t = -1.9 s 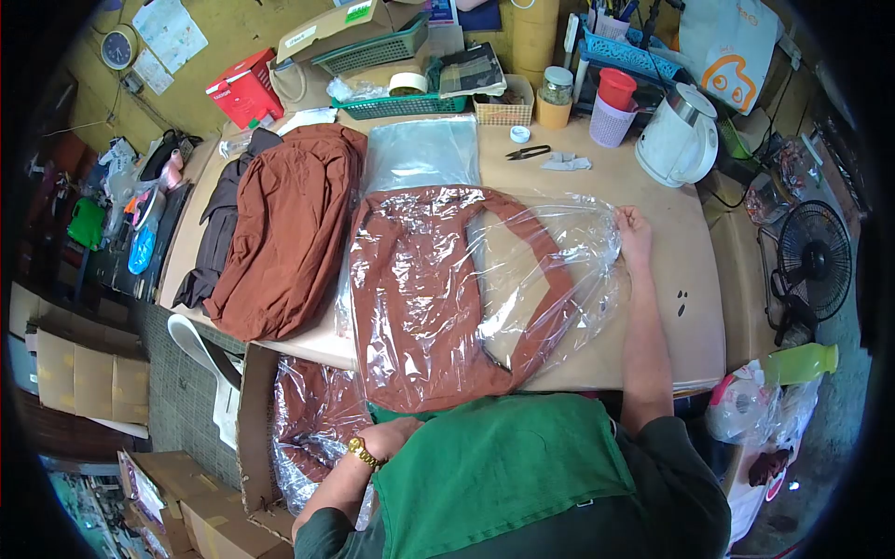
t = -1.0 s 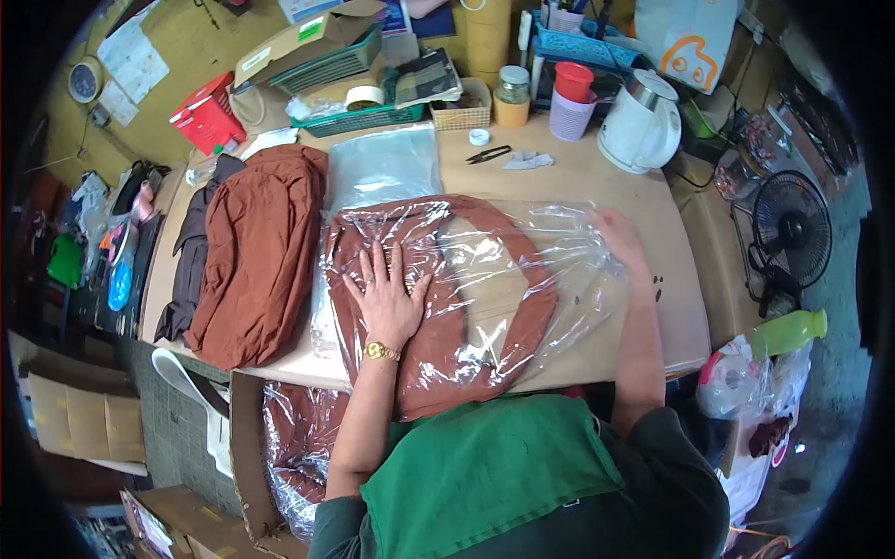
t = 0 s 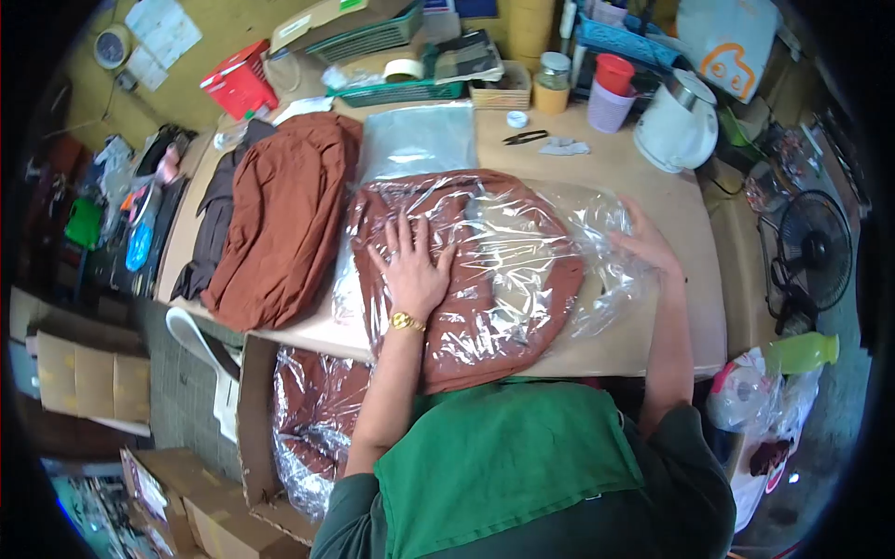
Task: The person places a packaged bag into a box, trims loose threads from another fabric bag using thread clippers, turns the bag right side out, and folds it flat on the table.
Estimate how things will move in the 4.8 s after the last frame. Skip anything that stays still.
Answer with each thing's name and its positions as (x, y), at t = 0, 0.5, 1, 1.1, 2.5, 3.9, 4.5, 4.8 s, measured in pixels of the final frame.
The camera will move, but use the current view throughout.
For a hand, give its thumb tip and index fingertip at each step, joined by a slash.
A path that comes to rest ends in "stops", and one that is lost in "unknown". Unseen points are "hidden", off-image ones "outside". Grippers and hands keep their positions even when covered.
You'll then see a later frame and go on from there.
rust-brown bag in clear plastic wrap: (473, 277) (571, 226) (421, 267) (417, 262) (473, 281) (310, 433) (312, 418) (312, 418)
left hand: (451, 248)/(419, 218) (376, 261)/(392, 241) (434, 277)/(476, 251) (433, 281)/(477, 263) (337, 307)/(321, 292) (335, 483)/(326, 482) (274, 474)/(259, 480) (253, 314)/(228, 301)
right hand: (619, 226)/(621, 207) (704, 92)/(702, 63) (304, 151)/(280, 128) (362, 128)/(346, 107) (510, 219)/(517, 183) (363, 402)/(344, 391) (498, 188)/(494, 176) (533, 159)/(532, 139)

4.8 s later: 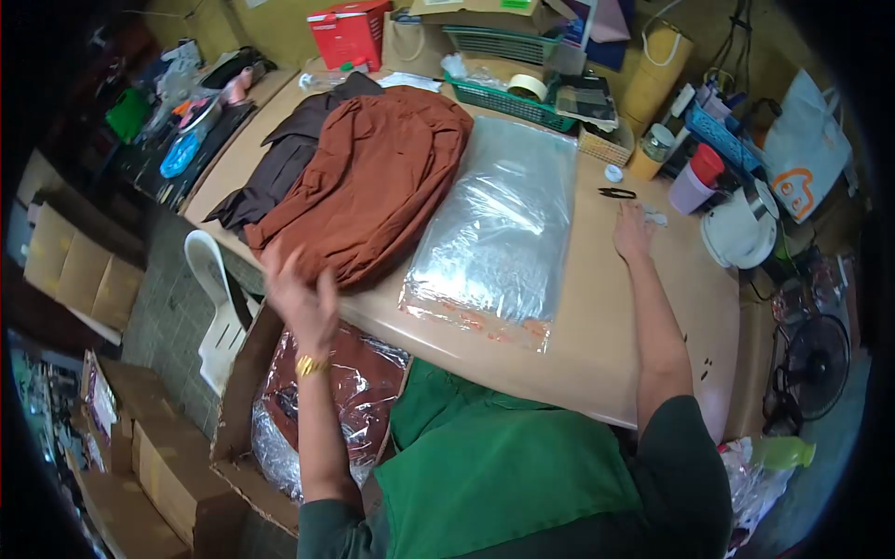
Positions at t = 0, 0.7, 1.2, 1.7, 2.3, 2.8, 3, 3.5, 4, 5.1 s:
rust-brown fabric bag with dark lining: (361, 182) (379, 165) (532, 285) (581, 324) (583, 322) (587, 332) (627, 349) (626, 335) (636, 339) (640, 343)
black thread clippers: (617, 193) (597, 209) (619, 306) (620, 275) (589, 322) (573, 323) (597, 288) (557, 314) (570, 316) (602, 317)
left hand: (323, 271)/(300, 247) (417, 159)/(416, 167) (515, 338)/(509, 295) (583, 425)/(594, 398) (544, 390)/(545, 314) (477, 233)/(447, 198) (563, 303)/(529, 230) (556, 321)/(557, 306) (556, 317)/(557, 302) (560, 312)/(549, 316)
right hand: (620, 216)/(624, 198) (607, 218)/(606, 212) (612, 303)/(616, 314) (623, 281)/(632, 280) (597, 323)/(601, 319) (584, 329)/(587, 321) (596, 305)/(602, 279) (554, 329)/(569, 323) (572, 322)/(584, 328) (598, 310)/(602, 316)

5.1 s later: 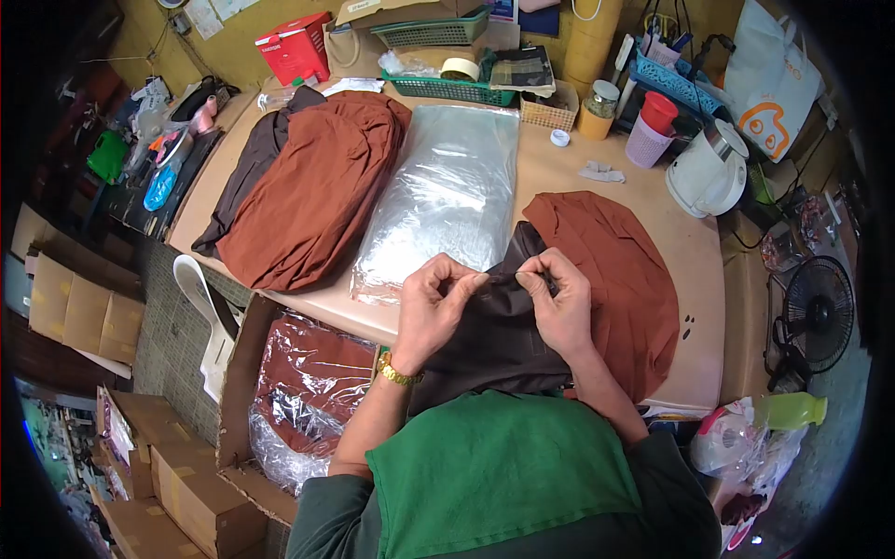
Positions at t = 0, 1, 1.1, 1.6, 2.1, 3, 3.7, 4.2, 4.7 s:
rust-brown fabric bag with dark lining: (573, 300) (578, 302) (578, 302) (580, 299) (582, 303) (573, 296) (576, 297) (579, 296) (583, 274)
black thread clippers: (547, 281) (534, 295) (534, 295) (533, 293) (545, 268) (519, 290) (518, 294) (524, 288) (508, 288)
left hand: (479, 278)/(470, 283) (493, 279)/(494, 272) (486, 271)/(492, 271) (483, 285)/(484, 279) (500, 298)/(502, 294) (479, 286)/(484, 284) (485, 287)/(489, 283) (468, 279)/(472, 283) (470, 270)/(472, 278)
right hand: (520, 271)/(527, 276) (505, 288)/(514, 287) (503, 288)/(512, 289) (502, 291)/(507, 286) (511, 277)/(514, 286) (504, 296)/(511, 280) (501, 298)/(509, 283) (501, 290)/(504, 279) (514, 298)/(517, 277)

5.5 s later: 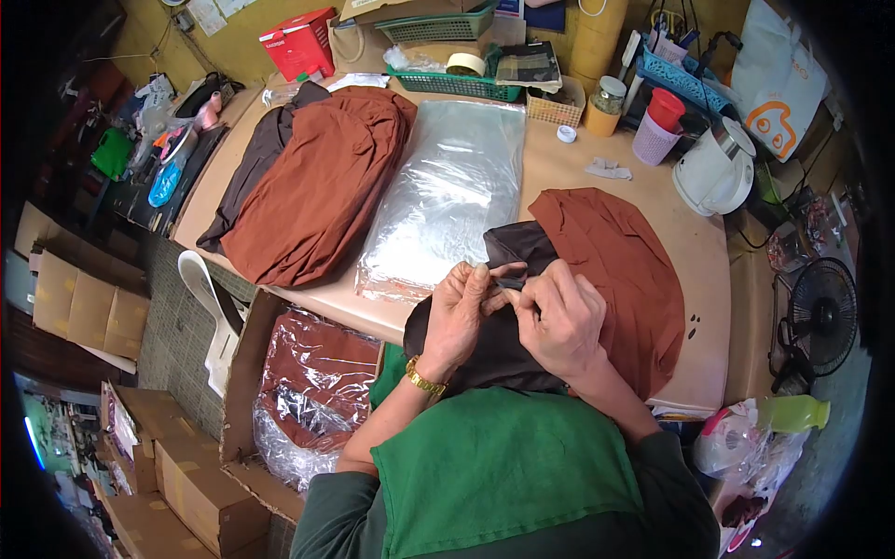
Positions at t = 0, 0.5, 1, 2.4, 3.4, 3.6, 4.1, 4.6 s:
rust-brown fabric bag with dark lining: (587, 273) (584, 297) (589, 297) (593, 290) (581, 295) (549, 304) (554, 309) (546, 306)
black thread clippers: (523, 298) (539, 279) (543, 282) (548, 253) (542, 282) (580, 252) (571, 249) (557, 262)
left hand: (475, 265)/(485, 282) (416, 252)/(444, 275) (499, 280)/(498, 275) (505, 294)/(508, 285) (487, 274)/(487, 276) (408, 243)/(414, 254) (348, 238)/(339, 226) (449, 260)/(450, 262)
right hand: (522, 296)/(531, 299) (505, 275)/(513, 276) (510, 273)/(520, 276) (530, 262)/(521, 267) (505, 283)/(511, 287) (552, 244)/(551, 236) (545, 251)/(549, 258) (539, 259)/(540, 253)

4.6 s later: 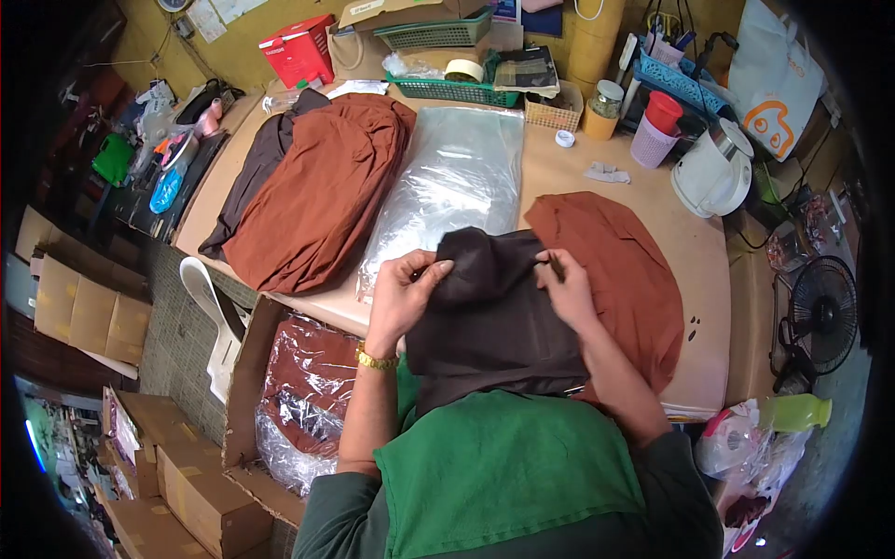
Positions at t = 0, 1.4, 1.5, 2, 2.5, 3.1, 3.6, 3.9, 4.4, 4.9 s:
rust-brown fabric bag with dark lining: (545, 310) (605, 294) (605, 293) (614, 286) (610, 293) (605, 293) (607, 294) (613, 295) (587, 294) (604, 285)
black thread clippers: (557, 267) (563, 264) (560, 264) (519, 273) (540, 274) (556, 262) (564, 263) (571, 259) (570, 244) (534, 222)
left hand: (449, 266)/(450, 268) (484, 285)/(477, 289) (483, 278)/(480, 285) (471, 273)/(472, 278) (480, 282)/(481, 289) (512, 278)/(501, 263) (479, 265)/(486, 279) (500, 281)/(502, 273) (450, 270)/(442, 283) (505, 291)/(494, 297)
right hand: (538, 264)/(540, 258) (529, 253)/(541, 270) (530, 251)/(540, 269) (525, 284)/(530, 263) (520, 271)/(528, 255) (525, 248)/(536, 259) (533, 247)/(543, 256) (542, 245)/(548, 253) (556, 234)/(555, 247) (508, 238)/(506, 233)

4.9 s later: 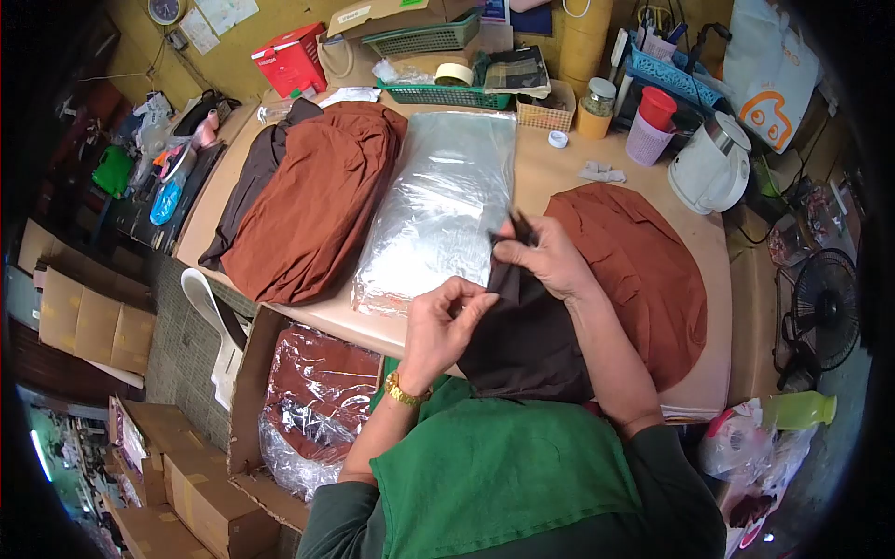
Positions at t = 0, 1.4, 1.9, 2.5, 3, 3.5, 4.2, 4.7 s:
rust-brown fabric bag with dark lining: (594, 291) (586, 297) (588, 298) (596, 297) (600, 301) (591, 301) (580, 297) (574, 296)
black thread clippers: (522, 228) (529, 261) (538, 262) (529, 250) (486, 284) (549, 250) (534, 250) (561, 263)
left hand: (493, 299)/(483, 305) (451, 276)/(458, 279) (445, 282)/(448, 260) (450, 274)/(462, 285) (457, 276)/(464, 283) (361, 251)/(384, 251) (440, 267)/(445, 279) (428, 269)/(436, 279)
right hand: (494, 245)/(493, 241) (491, 272)/(510, 275) (503, 266)/(518, 272) (509, 259)/(523, 241) (500, 296)/(508, 291) (522, 247)/(535, 268) (517, 244)/(523, 232) (544, 254)/(553, 254)

